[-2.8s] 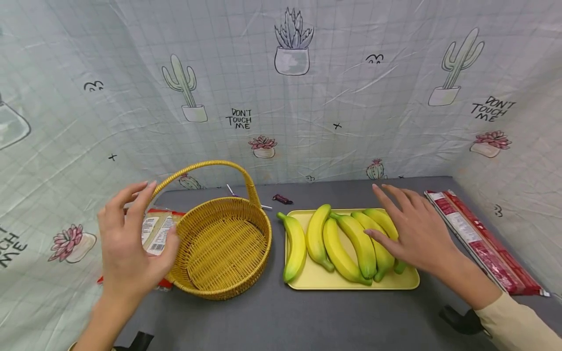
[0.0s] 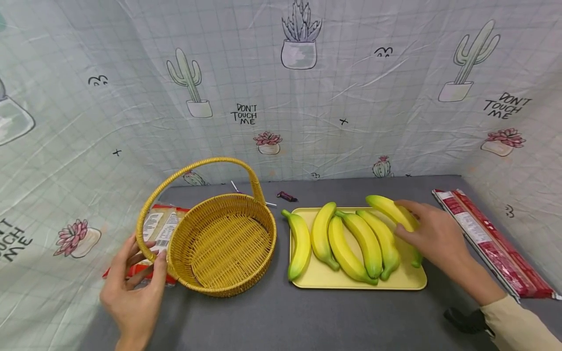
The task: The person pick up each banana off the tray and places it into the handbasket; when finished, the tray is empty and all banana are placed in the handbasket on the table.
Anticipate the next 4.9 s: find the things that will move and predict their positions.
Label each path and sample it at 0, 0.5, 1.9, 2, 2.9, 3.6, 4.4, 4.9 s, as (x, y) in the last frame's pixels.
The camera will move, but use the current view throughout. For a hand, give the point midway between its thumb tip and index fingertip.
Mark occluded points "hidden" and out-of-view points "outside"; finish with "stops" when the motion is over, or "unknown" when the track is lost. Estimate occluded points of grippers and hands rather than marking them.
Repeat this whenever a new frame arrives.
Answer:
yellow banana: (400, 217) (376, 214) (277, 217) (269, 217) (232, 213) (216, 215) (214, 218) (215, 231)
right hand: (396, 216) (371, 213) (271, 215) (265, 216) (223, 213) (208, 220) (207, 220) (199, 219)

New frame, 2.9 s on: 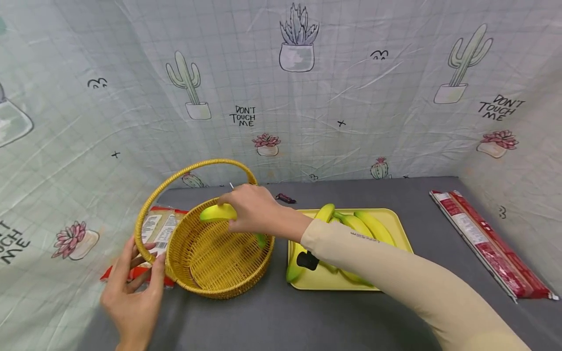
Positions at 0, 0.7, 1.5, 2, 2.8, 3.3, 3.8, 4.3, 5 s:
yellow banana: (230, 213) (214, 216) (213, 219) (213, 232) stops
right hand: (221, 214) (207, 221) (205, 221) (198, 220) (224, 232) (277, 217) (324, 212) (358, 216) (372, 230)

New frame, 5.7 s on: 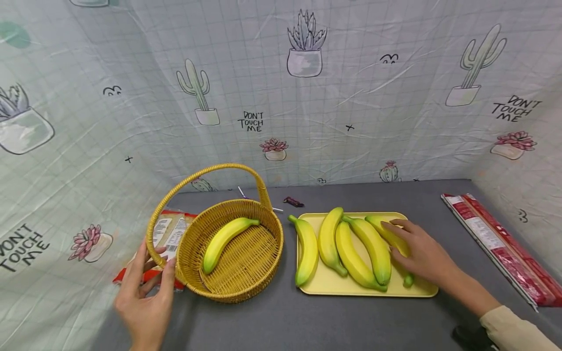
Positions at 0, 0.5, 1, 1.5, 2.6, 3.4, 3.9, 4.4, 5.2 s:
yellow banana: (396, 240) (398, 235) (390, 228) (362, 225) (279, 226) (228, 223) (227, 238) (225, 250) (234, 252)
right hand: (386, 237) (392, 234) (380, 226) (352, 221) (273, 229) (221, 224) (217, 241) (219, 254) (231, 251)

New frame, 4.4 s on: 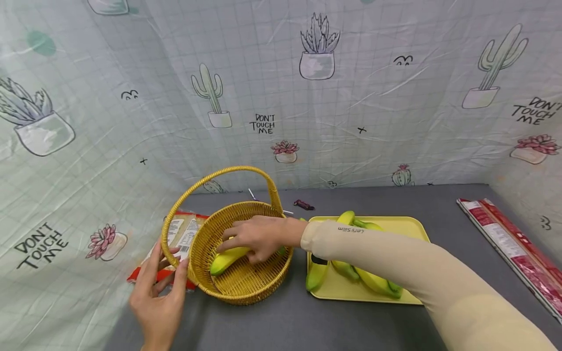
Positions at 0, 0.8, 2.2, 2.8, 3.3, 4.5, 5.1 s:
yellow banana: (369, 226) (369, 226) (369, 226) (369, 226) (388, 250) (389, 245) (392, 237)
right hand: (230, 255) (242, 253) (346, 236) (369, 238) (373, 242) (383, 239) (384, 231)

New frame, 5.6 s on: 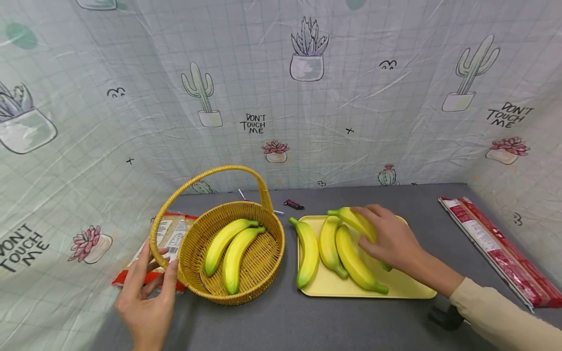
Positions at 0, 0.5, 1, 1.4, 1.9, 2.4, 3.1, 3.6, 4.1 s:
yellow banana: (364, 226) (334, 228) (297, 228) (268, 230) (229, 234) (212, 233) (213, 228) (219, 227) (219, 227)
right hand: (355, 224) (326, 224) (289, 226) (261, 232) (222, 236) (205, 236) (209, 228) (212, 237) (239, 236)

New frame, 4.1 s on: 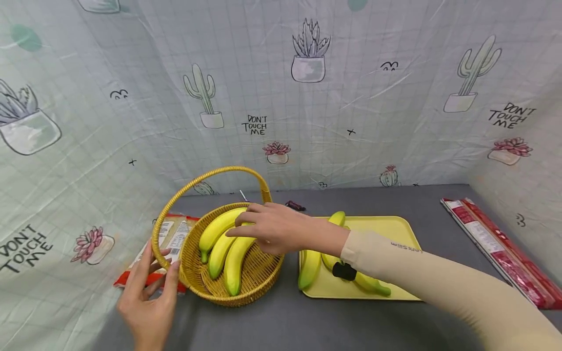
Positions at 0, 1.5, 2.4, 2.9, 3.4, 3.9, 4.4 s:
yellow banana: (366, 282) (366, 282) (366, 282) (360, 260) (364, 254) (366, 251) (364, 245)
right hand: (240, 236) (330, 228) (346, 251) (348, 253) (356, 250) (359, 247) (358, 241)

